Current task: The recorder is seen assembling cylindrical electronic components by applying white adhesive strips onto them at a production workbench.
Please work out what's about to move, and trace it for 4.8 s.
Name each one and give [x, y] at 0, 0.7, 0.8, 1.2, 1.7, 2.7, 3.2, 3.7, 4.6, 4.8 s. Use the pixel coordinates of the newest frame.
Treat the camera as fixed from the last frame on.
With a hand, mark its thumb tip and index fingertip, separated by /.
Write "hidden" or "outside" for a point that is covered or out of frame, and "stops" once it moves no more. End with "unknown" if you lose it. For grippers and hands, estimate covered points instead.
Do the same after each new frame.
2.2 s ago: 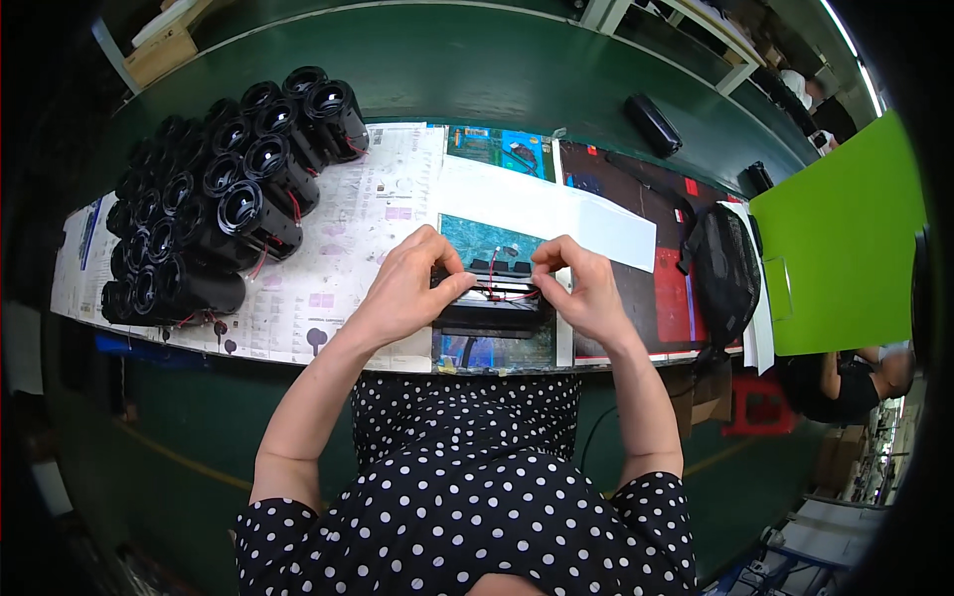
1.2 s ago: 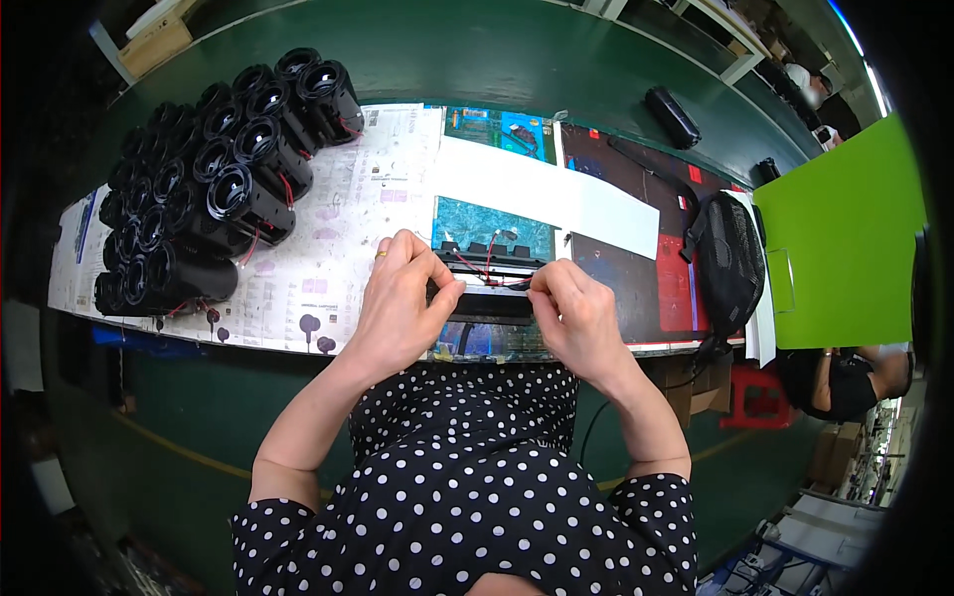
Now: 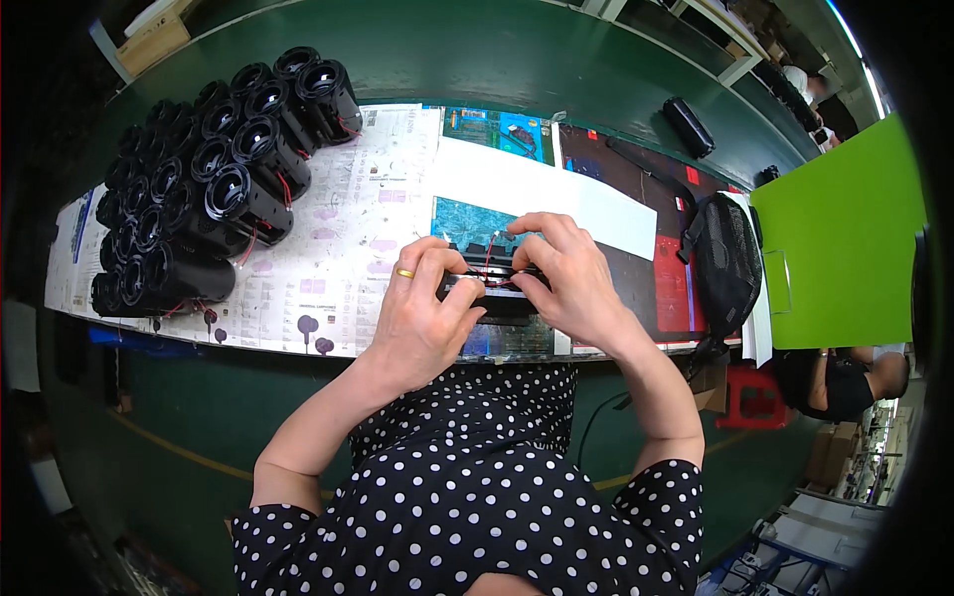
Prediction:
black cylindrical speaker housing: [489, 286] [485, 285] [486, 285] [486, 276] [488, 270] [529, 84] [660, 107] stops
black cylindrical speaker housing: [249, 206] [249, 206] [249, 206] [249, 206] [249, 206] [249, 204] [461, 259] [487, 290] [496, 288] [496, 288]
white adhesive strip: hidden hidden hidden hidden hidden hidden hidden hidden [574, 184] [589, 195]
left hand: [472, 311]/[474, 293] [475, 311]/[479, 293] [478, 310]/[484, 293] [479, 307]/[486, 290] [472, 311]/[467, 294] [255, 217]/[238, 189] [420, 256]/[392, 260] [458, 283]/[432, 290] [553, 227]/[565, 186] [555, 228]/[563, 183]
right hand: [521, 279]/[526, 268] [539, 277]/[532, 258] [526, 297]/[522, 280] [504, 310]/[505, 288] [517, 314]/[536, 297] [541, 101]/[537, 77] [537, 237]/[539, 192] [505, 322]/[513, 258] [579, 188]/[578, 180] [609, 178]/[611, 172]

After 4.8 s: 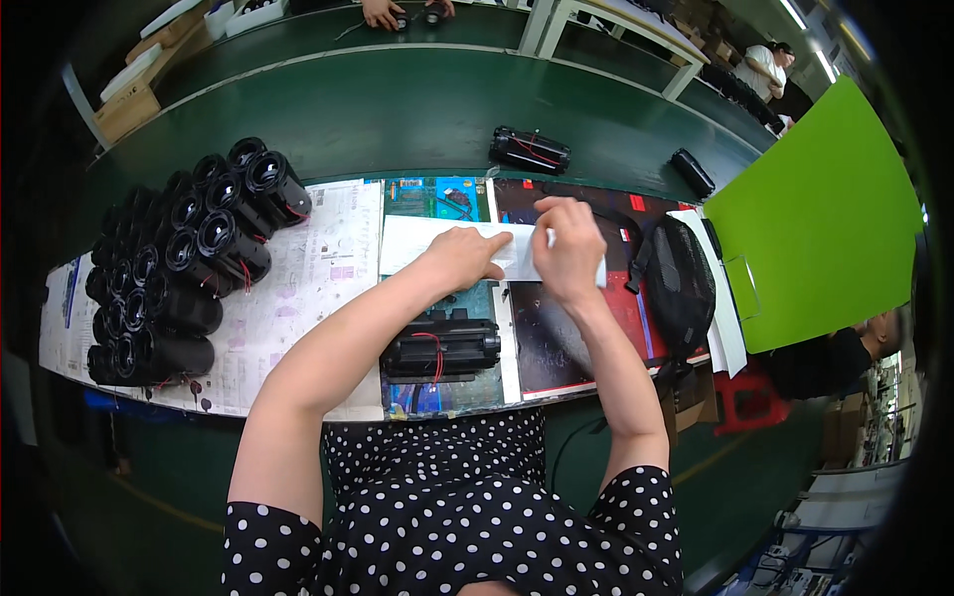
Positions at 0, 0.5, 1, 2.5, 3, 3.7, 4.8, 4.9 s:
white adhesive strip: [523, 244] [472, 236] [445, 304] [440, 328] [438, 326] [414, 284] [446, 356] [446, 355]
left hand: [501, 279]/[505, 234] [456, 277]/[440, 264] [410, 308]/[399, 310] [411, 365]/[400, 314] [406, 355]/[394, 317] [390, 321]/[381, 321] [408, 358]/[396, 359] [409, 357]/[396, 358]
right hand: [541, 224]/[541, 219] [509, 232]/[507, 223] [483, 297]/[479, 294] [479, 331]/[491, 321] [470, 334]/[471, 310] [436, 256]/[439, 249] [483, 351]/[485, 350] [485, 357]/[482, 353]

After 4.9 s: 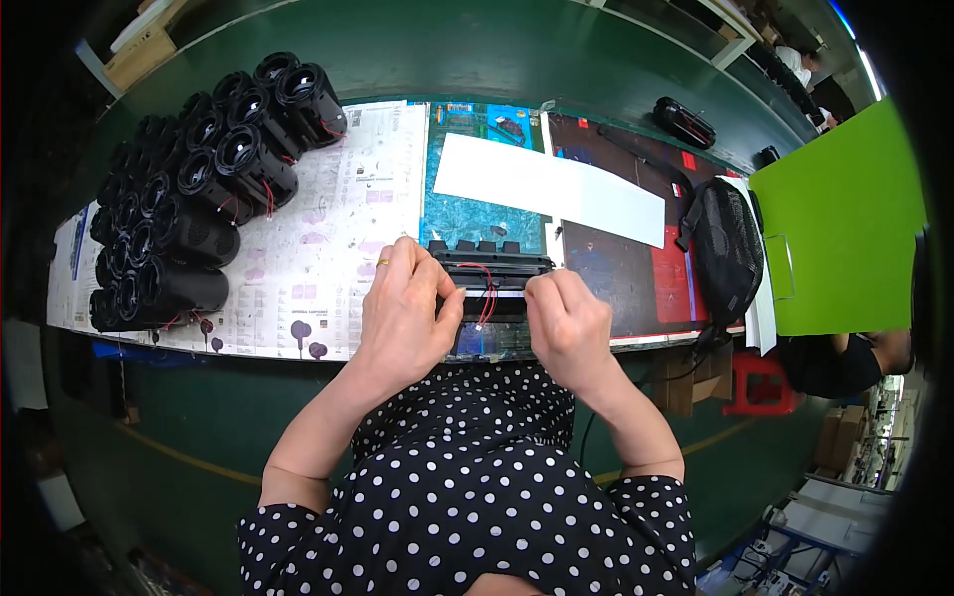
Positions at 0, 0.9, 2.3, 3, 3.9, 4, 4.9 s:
black cylindrical speaker housing: [489, 286] [489, 283] [537, 64] stops
black cylindrical speaker housing: [259, 168] [259, 168] [381, 212] [487, 288] stops
white adhesive strip: hidden hidden hidden hidden [562, 171] [574, 173] [505, 227]
left hand: [454, 293]/[439, 293] [477, 311]/[483, 296] [348, 217]/[324, 212] [446, 290]/[423, 290] [550, 214]/[560, 177] [549, 213]/[558, 175] [465, 235]/[449, 234]
right hand: [536, 300]/[535, 294] [503, 306]/[506, 293] [503, 237]/[507, 171] [530, 303]/[518, 256] [573, 178]/[573, 170] [585, 171]/[586, 163] [546, 226]/[541, 219]

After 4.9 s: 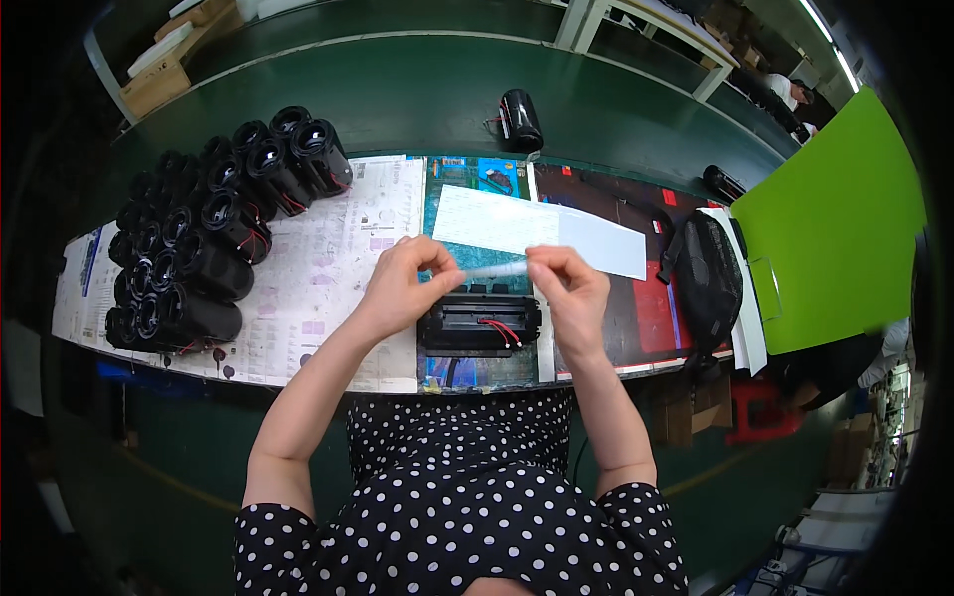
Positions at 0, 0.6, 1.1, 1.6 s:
white adhesive strip: [495, 270] [487, 302] [493, 301] [468, 298]
left hand: [459, 278]/[445, 277] [449, 304]/[440, 306] [444, 307]/[443, 302] [449, 347]/[445, 293]
right hand: [532, 268]/[527, 262] [521, 305]/[522, 301] [519, 304]/[531, 303] [502, 306]/[495, 285]

